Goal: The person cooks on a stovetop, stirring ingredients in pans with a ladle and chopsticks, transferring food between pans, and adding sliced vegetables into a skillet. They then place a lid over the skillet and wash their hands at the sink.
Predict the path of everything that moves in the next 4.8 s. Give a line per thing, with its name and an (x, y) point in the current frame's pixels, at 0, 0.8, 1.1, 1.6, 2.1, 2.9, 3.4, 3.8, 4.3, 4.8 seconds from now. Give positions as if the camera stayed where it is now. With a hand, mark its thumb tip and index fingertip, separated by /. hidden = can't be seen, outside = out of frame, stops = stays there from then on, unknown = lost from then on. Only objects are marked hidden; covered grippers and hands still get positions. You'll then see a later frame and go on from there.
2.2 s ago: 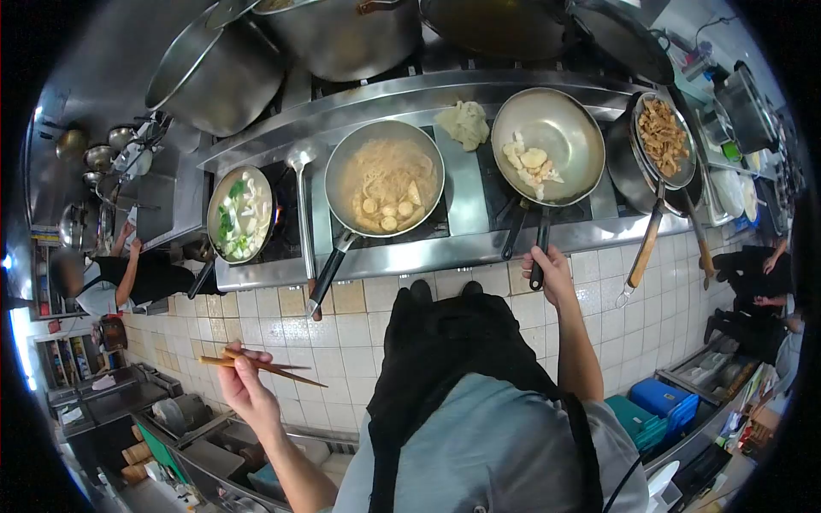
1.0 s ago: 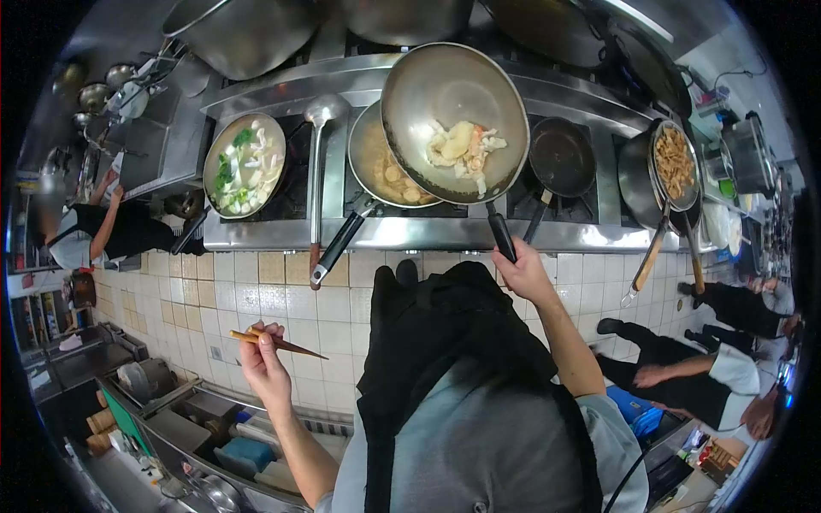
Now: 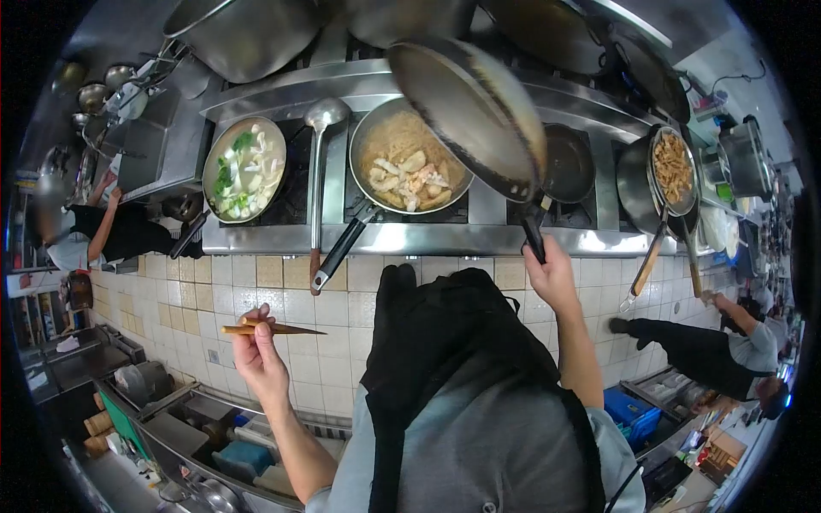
wooden chopsticks: (272, 330) (396, 189) (403, 194) (363, 162) (371, 150) (511, 212) (490, 261) (578, 211) (669, 180) (651, 172)
steel frying pan with black handle: (468, 118) (572, 160) stops
left hand: (258, 322)/(256, 309) (395, 186)/(391, 177) (405, 196)/(401, 186) (369, 164)/(362, 157) (378, 149)/(372, 143) (521, 220)/(520, 205) (496, 281)/(496, 266) (582, 217)/(580, 205) (673, 173)/(670, 167) (653, 169)/(652, 162)
right hand: (527, 247)/(534, 239) (555, 248)/(554, 250) (559, 253)/(554, 251) (595, 273)/(585, 268) (598, 286)/(591, 282) (573, 315)/(566, 315) (545, 300)/(539, 300) (545, 305)/(540, 298) (583, 333)/(575, 332) (571, 310)/(567, 311)

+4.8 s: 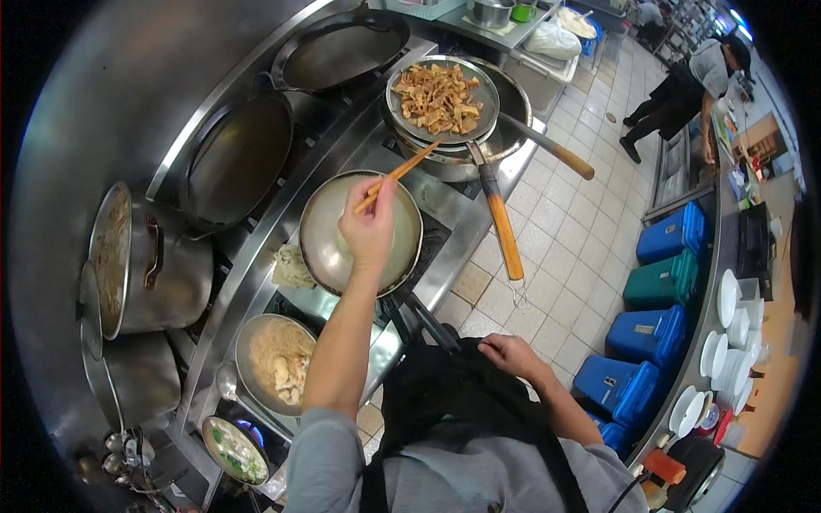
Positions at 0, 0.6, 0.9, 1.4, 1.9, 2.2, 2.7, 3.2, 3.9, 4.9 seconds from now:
wooden chopsticks: (396, 176) (409, 176) (425, 157) (447, 165) (447, 165) (447, 165) (447, 165) (447, 165) hidden hidden
left hand: (386, 183)/(380, 178) (409, 185)/(402, 173) (420, 168)/(415, 137) (396, 390)/(393, 362) (409, 496)/(398, 491) (336, 508)/(323, 506) (326, 450)/(320, 453) (324, 454)/(317, 457) (335, 483)/(334, 475) outside
right hand: (482, 346)/(485, 343) (487, 352)/(490, 351) (487, 353)/(490, 353) (482, 360)/(482, 358) (446, 374)/(452, 367) (422, 434)/(424, 427) (426, 413)/(430, 407) (393, 386)/(398, 379) (393, 386)/(391, 381) outside

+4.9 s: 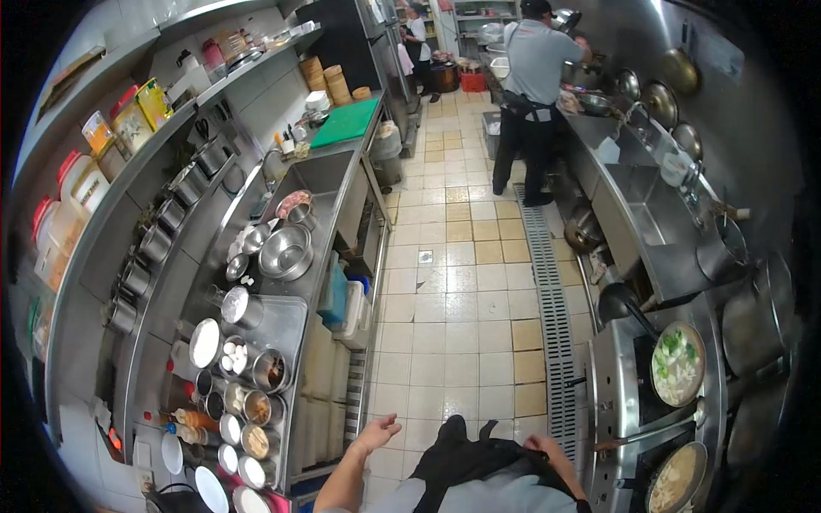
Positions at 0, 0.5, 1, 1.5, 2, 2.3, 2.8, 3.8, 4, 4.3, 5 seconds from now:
steel pot for carrot strips: (212, 156) (212, 156) (212, 156) (212, 156) (212, 154) (210, 153) (303, 136) (354, 129) (352, 131) (345, 133) (338, 139)
left hand: (401, 422)/(394, 413) (387, 302)/(387, 292) (271, 191)/(267, 187) (224, 144)/(205, 141) (217, 140)/(206, 149) (213, 141)/(207, 152) (307, 136)/(298, 131) (349, 132)/(341, 128) (349, 134)/(340, 129) (341, 137)/(333, 133) (338, 144)/(331, 139)
right hand: (529, 444)/(529, 443) (504, 344)/(505, 346) (459, 220)/(462, 223) (413, 195)/(416, 199) (396, 175)/(400, 178) (386, 159)/(389, 161) (357, 107)/(356, 107) (344, 137)/(344, 137) (344, 127)/(345, 126) (342, 122)/(341, 119) (333, 126)/(334, 124)

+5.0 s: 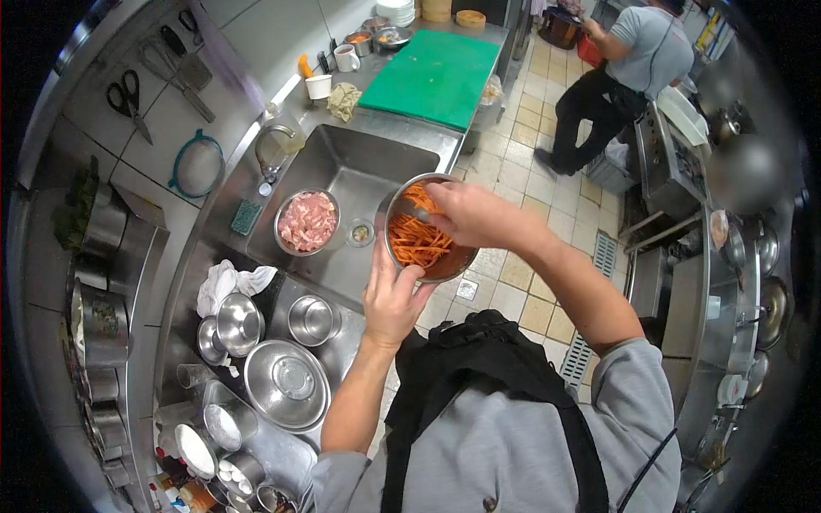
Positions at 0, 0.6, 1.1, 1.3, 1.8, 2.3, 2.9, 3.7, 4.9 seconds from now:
steel pot for carrot strips: (431, 228) (417, 246) (439, 257) (441, 260) (440, 261) (458, 269) (474, 298) (487, 295) (463, 281)
left hand: (432, 281)/(417, 269) (427, 292)/(404, 286) (435, 310)/(424, 299) (441, 309)/(428, 296) (441, 310)/(428, 295) (457, 320)/(450, 304) (470, 335)/(459, 314) (482, 331)/(479, 303) (457, 325)/(445, 308)
right hand: (434, 215)/(436, 199) (444, 202)/(431, 190) (426, 278)/(423, 250) (421, 291)/(424, 266) (420, 289)/(415, 258) (436, 295)/(433, 273) (444, 319)/(440, 305) (453, 314)/(455, 306) (428, 286)/(425, 282)

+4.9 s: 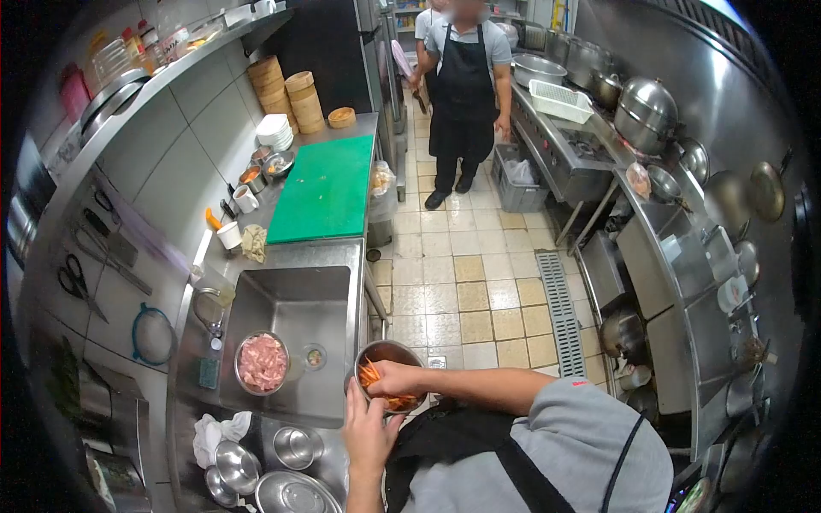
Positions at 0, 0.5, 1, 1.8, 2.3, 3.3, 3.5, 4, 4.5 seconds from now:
steel pot for carrot strips: (390, 376) (358, 380) (311, 407) (127, 443) (94, 427) (105, 414) stops
large handful of carrot strips: (385, 385) (373, 367) (361, 360) (382, 380) (388, 384) (381, 393) (377, 391) (349, 394) (379, 385)
small bunch of carrot strips: hidden hidden hidden (130, 449) (113, 427) (91, 393) (81, 399) (160, 395) (364, 370)
left hand: (401, 413)/(382, 404) (370, 421)/(351, 415) (339, 438)/(317, 439) (165, 476)/(152, 483) (97, 434)/(87, 440) (97, 399)/(92, 386) (76, 389)/(72, 378) (155, 386)/(156, 371) (352, 372)/(350, 361)
right hand: (368, 389)/(365, 387) (360, 370)/(352, 364) (347, 363)/(335, 350) (369, 380)/(362, 370) (372, 381)/(363, 373) (365, 393)/(361, 382) (362, 388)/(357, 377) (336, 389)/(331, 382) (370, 378)/(355, 372)

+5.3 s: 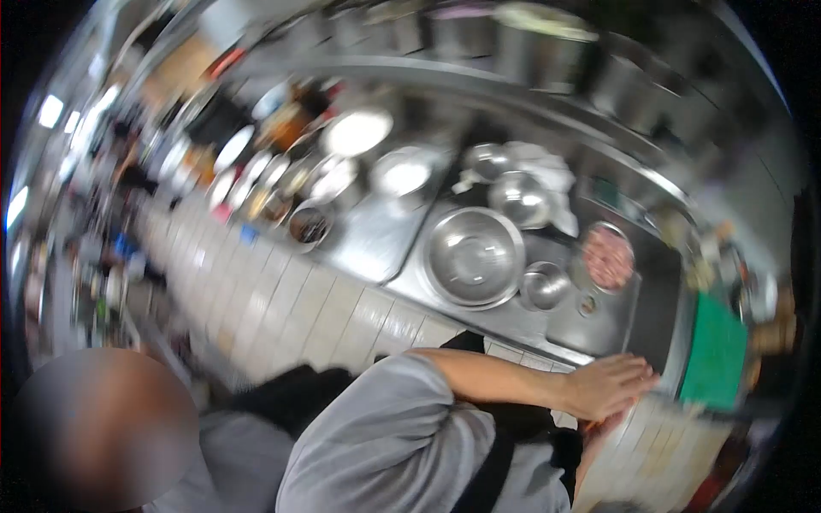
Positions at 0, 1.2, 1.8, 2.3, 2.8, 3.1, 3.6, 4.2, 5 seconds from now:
large handful of carrot strips: hidden (598, 373) (635, 369) (672, 342) (662, 340) (656, 339) (646, 347) (638, 347) (633, 344)
left hand: (625, 402)/(648, 376) (472, 311)/(469, 280) outside outside (570, 8)/(564, 2) (549, 39)/(562, 18) (559, 21)/outside (551, 19)/(551, 3) (542, 46)/(535, 26)
right hand: (618, 401)/(625, 381) (613, 362)/(607, 344) (645, 359)/(645, 343) (679, 332)/(679, 320) unknown

